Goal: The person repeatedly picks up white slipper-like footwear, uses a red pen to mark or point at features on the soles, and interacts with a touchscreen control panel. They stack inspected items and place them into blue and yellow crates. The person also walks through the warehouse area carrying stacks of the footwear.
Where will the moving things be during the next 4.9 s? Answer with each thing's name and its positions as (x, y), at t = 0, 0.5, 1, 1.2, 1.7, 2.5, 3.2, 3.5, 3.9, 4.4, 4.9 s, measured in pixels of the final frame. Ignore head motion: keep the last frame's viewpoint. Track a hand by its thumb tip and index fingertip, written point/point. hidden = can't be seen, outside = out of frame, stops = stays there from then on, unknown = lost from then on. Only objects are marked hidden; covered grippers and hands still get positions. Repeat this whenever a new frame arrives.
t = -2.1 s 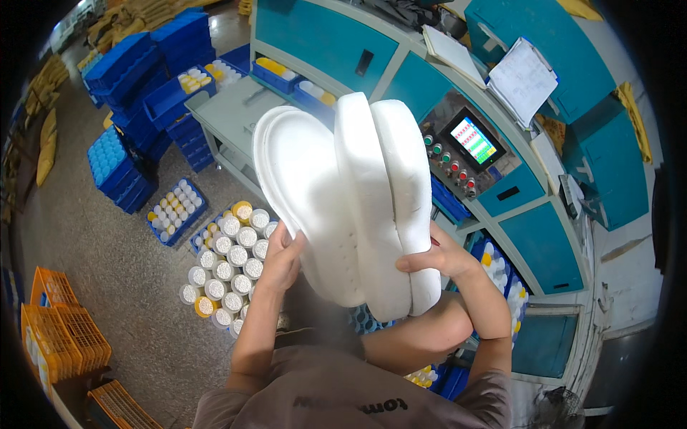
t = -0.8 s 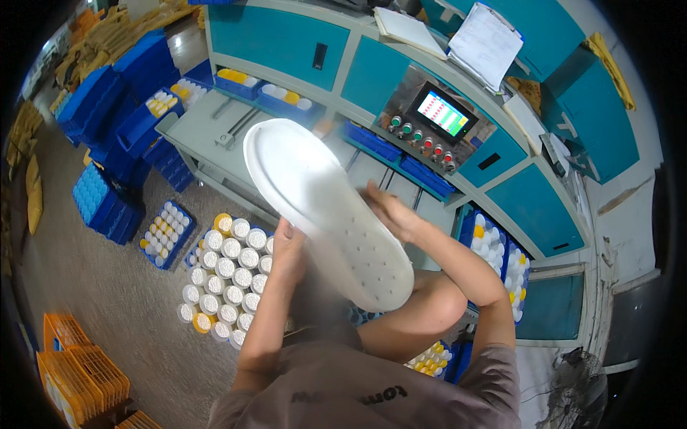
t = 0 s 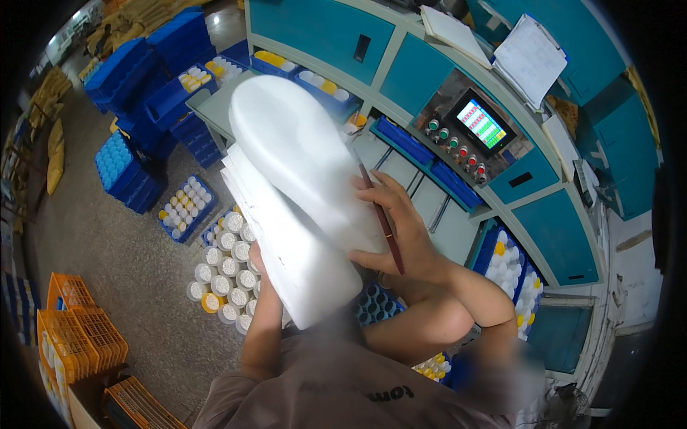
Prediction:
white foam slipper sole: (274, 249) (247, 254) (237, 256) (232, 257) (221, 261) (223, 261) (298, 214) (323, 224) (333, 235) (331, 227) (330, 224)
white foam slipper sole: (295, 245) (272, 253) (236, 261) (227, 266) (240, 240) (240, 232) (313, 203) (335, 219) (343, 232) (342, 225) (341, 222)
white foam slipper sole: (306, 161) (147, 219) (169, 333) (185, 338) (212, 330) (379, 101) (412, 166) (388, 197) (381, 214) (376, 215) (375, 211)
red pen: (381, 218) (362, 222) (354, 247) (354, 244) (348, 240) (431, 179) (388, 202) (490, 169) (496, 151) (495, 165) (477, 137)
left hand: (264, 226)/(285, 205) (270, 212)/(285, 190) (263, 207)/(276, 184) (249, 222)/(263, 196) (239, 229)/(250, 199) (216, 233)/(241, 195) (329, 204)/(325, 181) (331, 211)/(334, 200) (335, 217)/(339, 210) (332, 220)/(339, 214) (329, 218)/(340, 213)
right hand: (357, 250)/(360, 190) (335, 269)/(339, 208) (330, 279)/(315, 227) (331, 251)/(309, 228) (328, 267)/(315, 229) (400, 162)/(380, 153) (388, 234)/(387, 213) (483, 151)/(484, 146) (494, 147)/(496, 145) (493, 160)/(496, 155) (473, 143)/(479, 138)

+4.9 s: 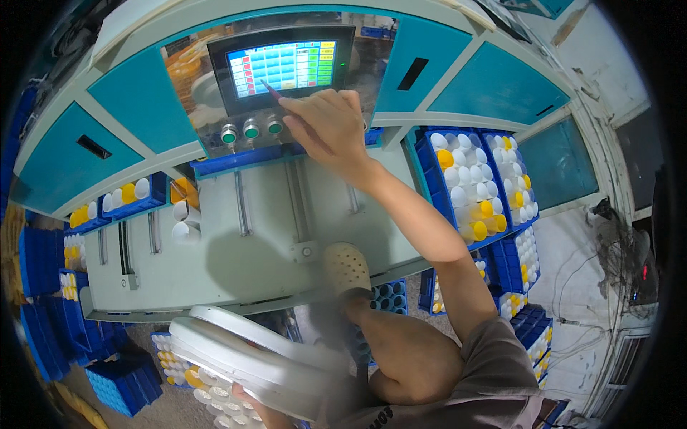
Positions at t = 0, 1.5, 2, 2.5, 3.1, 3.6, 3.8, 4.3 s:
white foam slipper sole: (249, 375) (223, 355) (233, 341) (234, 333) (237, 379) (248, 345) (245, 341) (234, 362)
white foam slipper sole: (255, 359) (224, 331) (237, 314) (240, 305) (235, 356) (249, 328) (246, 326) (236, 344)
white foam slipper sole: hidden hidden (236, 291) (243, 276) (244, 285) (231, 311) (235, 315) (212, 303)
white foam slipper sole: (266, 338) (233, 288) (469, 186) (492, 221) stops
red pen: (286, 106) (253, 248) hidden hidden (326, 286) (281, 326) (273, 320) (285, 292)
left hand: (242, 375)/(246, 349) (214, 348)/(220, 314) (220, 341)/(230, 312) (227, 338)/(240, 311) (216, 348)/(220, 317) (236, 335)/(242, 311) (228, 330)/(231, 303) (222, 344)/(221, 325)
right hand: (289, 121)/(288, 106) (276, 299)/(255, 265) (481, 197)/(481, 191) (410, 216)/(403, 206) (308, 310)/(289, 280) (314, 366)/(262, 314) (303, 371)/(259, 313) (296, 339)/(270, 300)

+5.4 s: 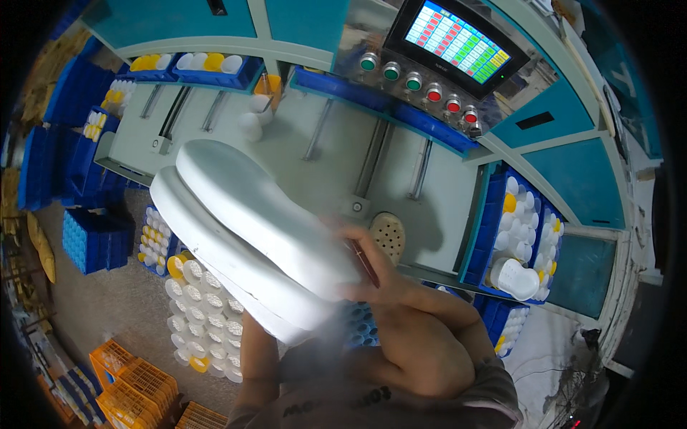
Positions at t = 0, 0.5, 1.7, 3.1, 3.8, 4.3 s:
white foam slipper sole: (231, 281) (229, 272) (239, 276) (239, 271) (262, 256) (267, 235)
white foam slipper sole: (236, 260) (241, 252) (250, 264) (252, 260) (282, 239) (302, 206)
white foam slipper sole: (268, 220) (291, 205) (279, 238) (285, 230) (509, 215) (531, 260)
red pen: (362, 257) (377, 249) (491, 100) hidden (505, 256) (468, 251)
left hand: (244, 236)/(255, 210) (268, 221)/(268, 195) (225, 261)/(248, 226) (232, 251)/(255, 224) (265, 239)/(276, 205) (255, 235)/(273, 218)
right hand: (339, 295)/(333, 238) (350, 282)/(355, 235) (488, 94)/(491, 80) (405, 151)/(411, 124) (502, 237)/(500, 227) (540, 265)/(544, 269)

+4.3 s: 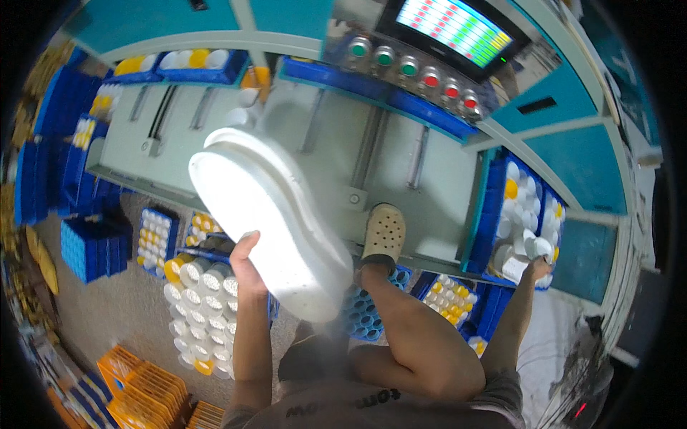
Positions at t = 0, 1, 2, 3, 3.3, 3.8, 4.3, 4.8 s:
white foam slipper sole: (261, 236) (239, 269) (246, 248) (251, 250) (245, 255) (197, 287) (199, 280) (188, 302)
white foam slipper sole: (295, 204) (254, 217) (232, 234) (243, 224) (241, 224) (237, 222) (231, 236) (220, 250)
red pen: (471, 243) (332, 231) (317, 253) (318, 246) (323, 244) (331, 242) (336, 232) (341, 256)
left hand: (248, 237)/(266, 218) (221, 273)/(234, 251) (229, 253)/(241, 233) (234, 252)/(248, 233) (231, 255)/(247, 232) (178, 283)/(184, 233) (179, 279)/(185, 256) (170, 281)/(173, 255)
right hand: (542, 252)/(547, 255) (321, 250)/(316, 222) (312, 297)/(302, 241) (317, 290)/(306, 242) (312, 301)/(302, 246) (314, 292)/(311, 233) (313, 285)/(314, 240) (315, 288)/(312, 240)

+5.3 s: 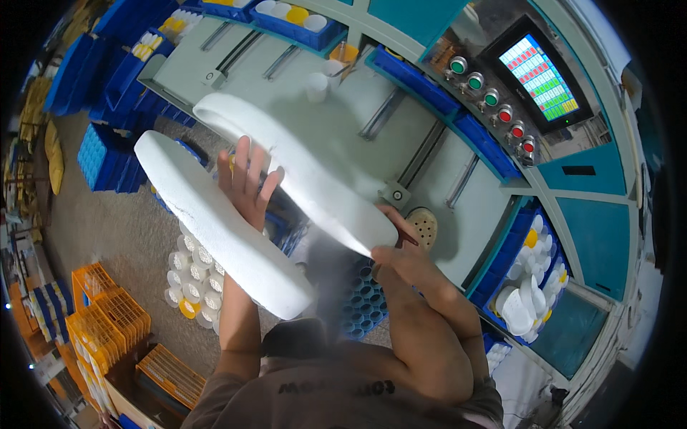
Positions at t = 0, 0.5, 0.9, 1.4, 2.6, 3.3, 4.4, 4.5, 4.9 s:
white foam slipper sole: (220, 227) (244, 222) (250, 226) (254, 221) (240, 224) stops
white foam slipper sole: (298, 174) (316, 158) (315, 152) (305, 163) (353, 170) (365, 175) (356, 177) (348, 172) (323, 169)
red pen: (403, 231) hidden hidden hidden (427, 198) (440, 202) (434, 214) (433, 215) (432, 221)
left hand: (196, 188)/(222, 149) (225, 196)/(248, 165) (243, 209)/(272, 175) (232, 193)/(254, 153) (214, 192)/(242, 150) (214, 187)/(248, 146) (225, 184)/(238, 154) (219, 196)/(236, 158) (218, 205)/(235, 178)
right hand: (372, 255)/(367, 215) (405, 231)/(369, 223) (411, 225)/(377, 215) (375, 244)/(358, 208) (366, 255)/(415, 196) (371, 251)/(432, 199) (380, 248)/(429, 194) (388, 243)/(431, 190) (404, 222)/(402, 190)

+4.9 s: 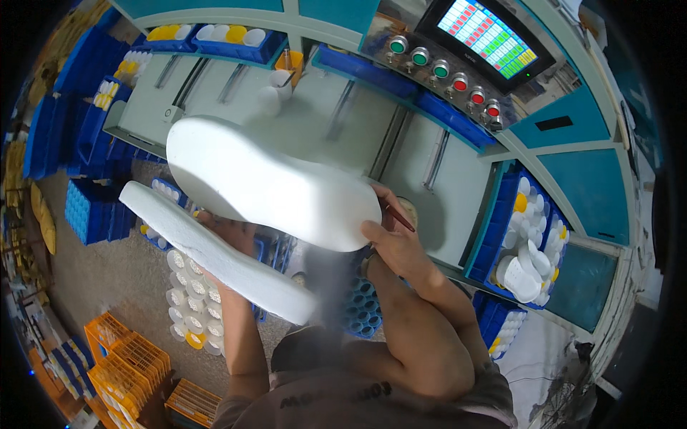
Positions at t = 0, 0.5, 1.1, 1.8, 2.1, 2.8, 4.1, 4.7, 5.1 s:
white foam slipper sole: (215, 254) (214, 263) (228, 251) (256, 227) (263, 231) (249, 234) (234, 232) (231, 231) (238, 224)
white foam slipper sole: (274, 188) (267, 167) (306, 141) (422, 120) (437, 129) (536, 215) (524, 213) (535, 208) (535, 215)
red pen: (396, 214) (393, 204) (424, 219) hidden hidden hidden hidden (519, 306) (530, 307)
left hand: (188, 242)/(197, 214) (184, 237)/(198, 241) (214, 248)/(217, 202) (215, 216)/(250, 193) (218, 214)/(255, 186) (208, 210)/(240, 179) (201, 220)/(222, 196) (200, 221)/(207, 195) (202, 213)/(234, 189)
right hand: (364, 223)/(361, 189) (351, 233)/(371, 199) (377, 227)/(392, 191) (467, 223)/(446, 202) (475, 233)/(457, 209) (519, 295)/(513, 270) (519, 294)/(516, 271) (523, 288)/(527, 269) (504, 287)/(526, 296)

